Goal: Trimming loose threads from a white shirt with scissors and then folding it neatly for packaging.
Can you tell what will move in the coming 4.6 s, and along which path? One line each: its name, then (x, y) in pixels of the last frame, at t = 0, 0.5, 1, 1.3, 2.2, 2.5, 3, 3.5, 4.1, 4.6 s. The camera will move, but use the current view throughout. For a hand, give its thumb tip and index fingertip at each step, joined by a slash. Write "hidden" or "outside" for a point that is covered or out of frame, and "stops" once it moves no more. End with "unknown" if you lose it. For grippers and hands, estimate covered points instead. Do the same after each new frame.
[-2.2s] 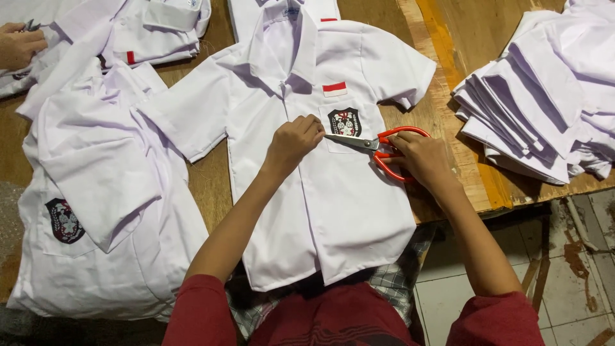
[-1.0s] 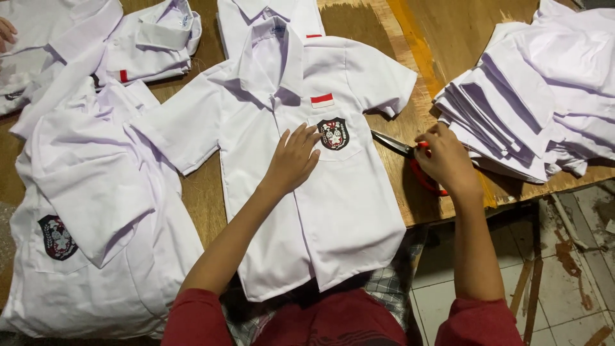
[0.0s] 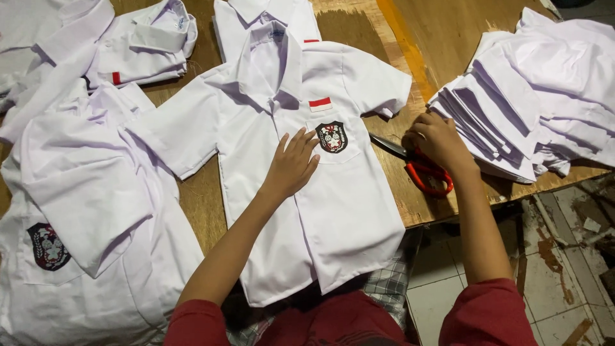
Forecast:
left hand: (318, 155)/(318, 141) (319, 159)/(319, 135) (319, 160)/(319, 135) (319, 160)/(320, 135) (318, 160)/(319, 135) (319, 160)/(319, 135) (318, 160)/(319, 135) (318, 160)/(319, 136) (345, 190)/(338, 165) (338, 273)/(358, 258)
right hand: (413, 139)/(412, 137) (334, 131)/(328, 108) (412, 86)/(419, 77) (391, 96)/(399, 93) (398, 107)/(391, 97) (367, 121)/(364, 114) (364, 119)/(365, 117) (405, 111)/(401, 98) (319, 138)/(314, 115) (322, 110)/(317, 96)

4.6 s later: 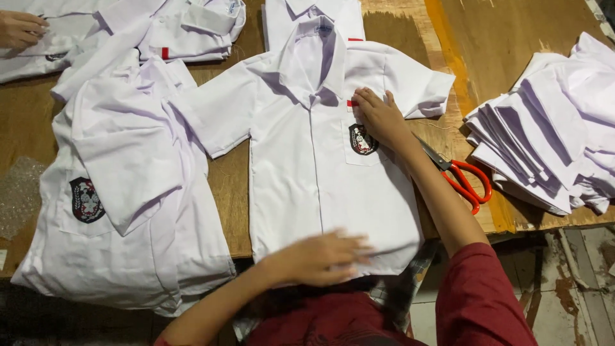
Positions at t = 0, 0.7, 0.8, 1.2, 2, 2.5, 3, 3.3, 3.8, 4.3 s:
left hand: (354, 272)/(376, 261) (260, 117)/(250, 122) (258, 117)/(246, 120) (262, 128)/(243, 125) (313, 225)/(315, 194) (325, 321)/(337, 289) (309, 234)/(302, 202) (281, 235)/(288, 222) (293, 223)/(280, 203) (292, 229)/(284, 206)
right hand: (358, 111)/(354, 95) (392, 100)/(401, 103) (401, 99)/(406, 103) (413, 102)/(425, 102) (354, 210)/(346, 183) (330, 216)/(322, 188) (312, 205)/(303, 182) (307, 191)/(297, 181) (244, 188)/(231, 164) (225, 183)/(213, 161)

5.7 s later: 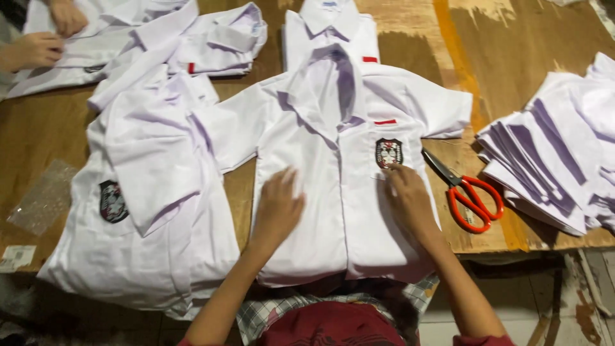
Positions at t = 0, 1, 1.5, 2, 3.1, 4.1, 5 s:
white short-sleeved shirt with badge: (342, 168) (343, 170) (347, 200) (344, 210) (334, 203) (339, 198) (339, 193)
left hand: (301, 195)/(296, 171) (258, 175)/(252, 180) (257, 219)/(252, 221) (259, 229)/(243, 234) (249, 142)/(239, 132) (232, 158)/(208, 136) (315, 108)/(316, 101)
right hand: (386, 184)/(385, 178) (422, 164)/(426, 172) (437, 208)/(438, 209) (431, 221)/(447, 220) (284, 142)/(282, 132) (305, 130)/(303, 118) (350, 110)/(345, 100)

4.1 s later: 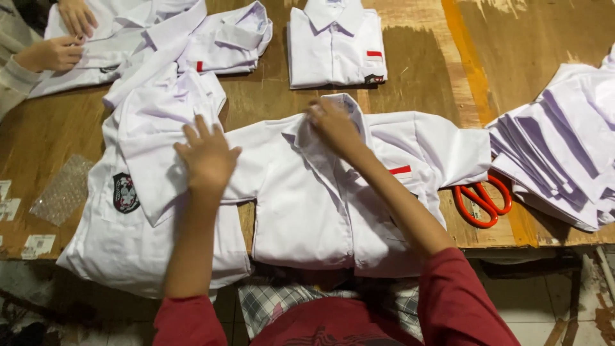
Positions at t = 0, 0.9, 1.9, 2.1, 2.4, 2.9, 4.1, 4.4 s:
left hand: (238, 150)/(215, 129) (320, 101)/(321, 95) (315, 127)/(309, 127) (317, 112)/(312, 107) (311, 111)/(321, 106) (317, 108)/(307, 104) (320, 116)/(331, 114) (304, 132)/(324, 118)
right hand: (310, 124)/(308, 111) (355, 104)/(351, 93) (313, 100)/(309, 96) (319, 103)/(310, 93) (370, 104)/(357, 100) (367, 107)/(366, 101) (363, 102)/(361, 95) (360, 124)/(366, 149)

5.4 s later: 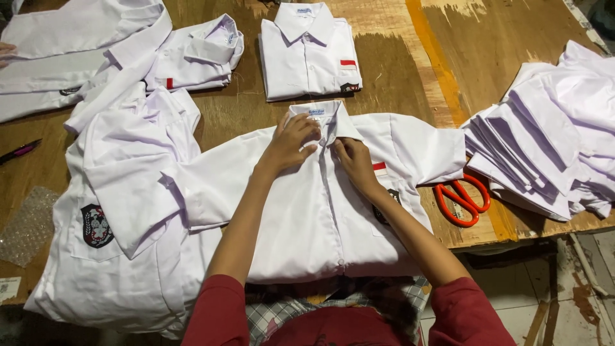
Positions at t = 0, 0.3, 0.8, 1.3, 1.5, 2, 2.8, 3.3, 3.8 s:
left hand: (317, 148)/(318, 134) (315, 137)/(319, 127) (314, 133)/(315, 128) (309, 141)/(311, 137) (309, 141)/(313, 141) (307, 145)/(312, 146) (313, 137)/(310, 130) (363, 117)/(347, 107) (345, 112)/(338, 109)
right hand: (334, 141)/(335, 151) (328, 151)/(331, 161) (337, 134)/(333, 141) (319, 149)/(323, 156) (319, 147)/(322, 154) (322, 150)/(325, 150) (333, 161)/(327, 156) (410, 210)/(426, 208) (407, 247)/(421, 247)

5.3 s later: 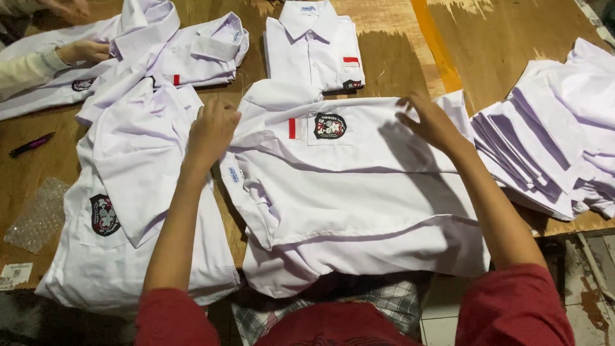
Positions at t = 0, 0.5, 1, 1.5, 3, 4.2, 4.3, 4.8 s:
left hand: (240, 112)/(226, 107) (249, 235)/(264, 224) (246, 181)/(245, 182) (262, 180)/(261, 177) (253, 175)/(257, 180) (248, 175)/(249, 184) (247, 175)/(248, 185) (250, 178)/(251, 180)
right hand: (400, 120)/(399, 104) (446, 217)/(447, 222) (436, 179)/(439, 185) (340, 170)/(337, 163) (264, 170)/(272, 177) (269, 173)/(277, 176) (269, 172)/(277, 176) (266, 174)/(272, 178)

